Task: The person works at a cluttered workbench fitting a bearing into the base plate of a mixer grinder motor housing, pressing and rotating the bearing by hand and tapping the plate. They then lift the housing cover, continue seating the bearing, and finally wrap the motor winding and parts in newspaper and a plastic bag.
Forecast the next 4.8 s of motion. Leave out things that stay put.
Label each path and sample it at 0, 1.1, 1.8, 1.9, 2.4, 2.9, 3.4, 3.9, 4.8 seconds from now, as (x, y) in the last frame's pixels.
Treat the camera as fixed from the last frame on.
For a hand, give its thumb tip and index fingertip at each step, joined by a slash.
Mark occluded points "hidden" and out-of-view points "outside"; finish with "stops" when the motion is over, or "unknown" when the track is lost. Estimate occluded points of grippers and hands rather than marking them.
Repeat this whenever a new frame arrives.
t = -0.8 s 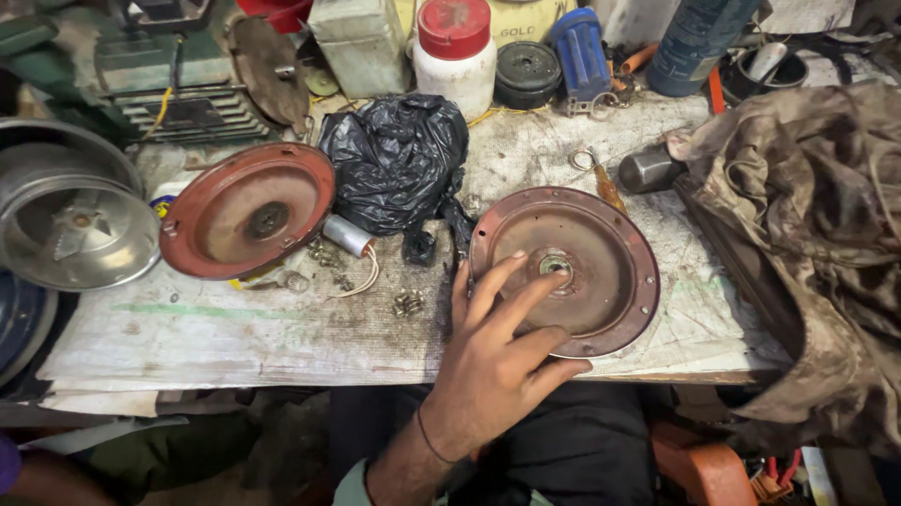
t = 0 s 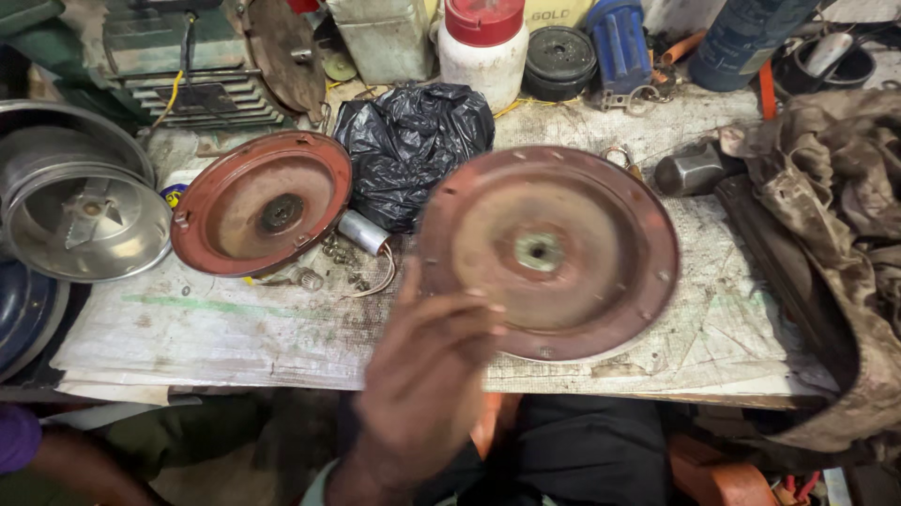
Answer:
reddish-brown round housing plate: (543, 252) (252, 204) (267, 209) stops
black plastic bag: (408, 152) (396, 158) (447, 151) (463, 167) (576, 217) (610, 266) (601, 282) (608, 289) (597, 276)
newspaper-wrapped motor winding: hidden hidden hidden hidden hidden hidden hidden (628, 253) (547, 222)
left hand: (487, 334)/(490, 332) (261, 268)/(250, 246) (437, 228)/(418, 150) (440, 208)/(420, 137) (471, 199)/(472, 149) (518, 194)/(528, 146) (578, 321)/(552, 142) (522, 287)/(499, 268) (527, 321)/(488, 205)

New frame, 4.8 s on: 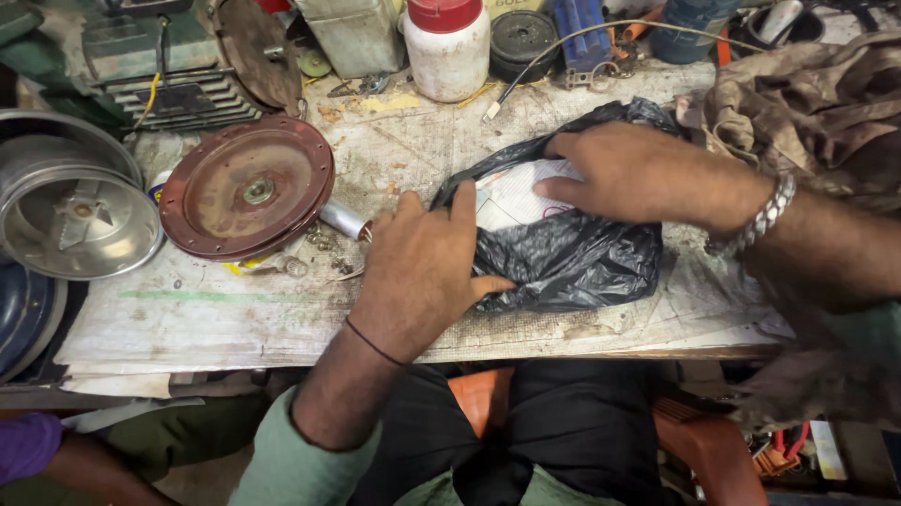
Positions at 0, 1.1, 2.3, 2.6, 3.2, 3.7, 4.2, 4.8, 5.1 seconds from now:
black plastic bag: (566, 239) (590, 271) (597, 303) (574, 277) (414, 117) (416, 111) (429, 132) (419, 122) (424, 121)
newspaper-wrapped motor winding: (521, 195) (560, 200) (591, 196) (624, 129) (604, 146) (548, 235) (559, 238) (563, 251) (563, 251)
metal shaft: hidden hidden hidden hidden hidden hidden (434, 185) (482, 164) (505, 154)
left hand: (507, 290)/(463, 182) (534, 259)/(496, 144) (486, 334)/(475, 162) (475, 304)/(453, 126) (389, 163)/(280, 14) (448, 235)/(437, 169) (425, 256)/(457, 215) (445, 271)/(456, 249) (432, 235)/(408, 196)
right hand: (542, 191)/(558, 160) (580, 254)/(561, 166) (650, 234)/(633, 168) (702, 154)/(701, 104) (626, 186)/(671, 132) (560, 287)/(554, 278) (615, 316)/(566, 288) (455, 181)/(452, 176) (433, 187)/(422, 172)

